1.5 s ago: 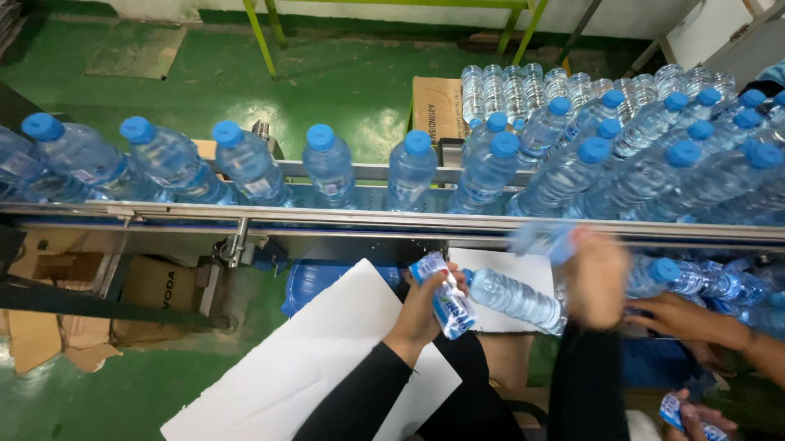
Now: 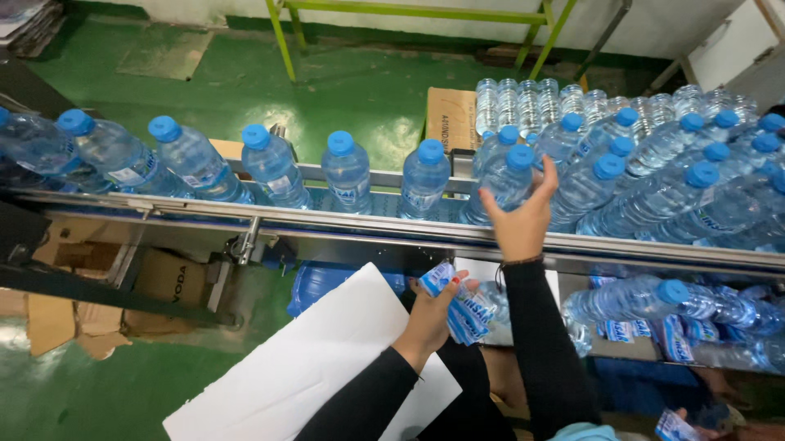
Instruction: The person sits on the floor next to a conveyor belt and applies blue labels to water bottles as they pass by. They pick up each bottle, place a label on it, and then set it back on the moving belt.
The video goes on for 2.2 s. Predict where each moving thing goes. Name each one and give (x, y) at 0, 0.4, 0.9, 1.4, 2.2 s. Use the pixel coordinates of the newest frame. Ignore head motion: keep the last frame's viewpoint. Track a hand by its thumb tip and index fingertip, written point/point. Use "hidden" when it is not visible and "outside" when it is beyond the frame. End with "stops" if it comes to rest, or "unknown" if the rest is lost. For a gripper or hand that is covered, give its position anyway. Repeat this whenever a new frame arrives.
bunch of blue labels: (457, 304) (444, 299) (452, 297) (446, 299) (442, 298)
water bottle with blue cap: (503, 186) (459, 187) stops
water bottle with blue cap: (581, 191) (581, 191) (488, 186) (435, 186) (435, 186)
left hand: (459, 285)/(467, 280) (458, 281)/(455, 275) (454, 283)/(461, 277) (454, 286)/(441, 280) (453, 282)/(453, 274)
right hand: (483, 200)/(547, 166) (470, 299)/(471, 294) (479, 189)/(520, 168) (473, 305)/(471, 305) (430, 221)/(483, 181)

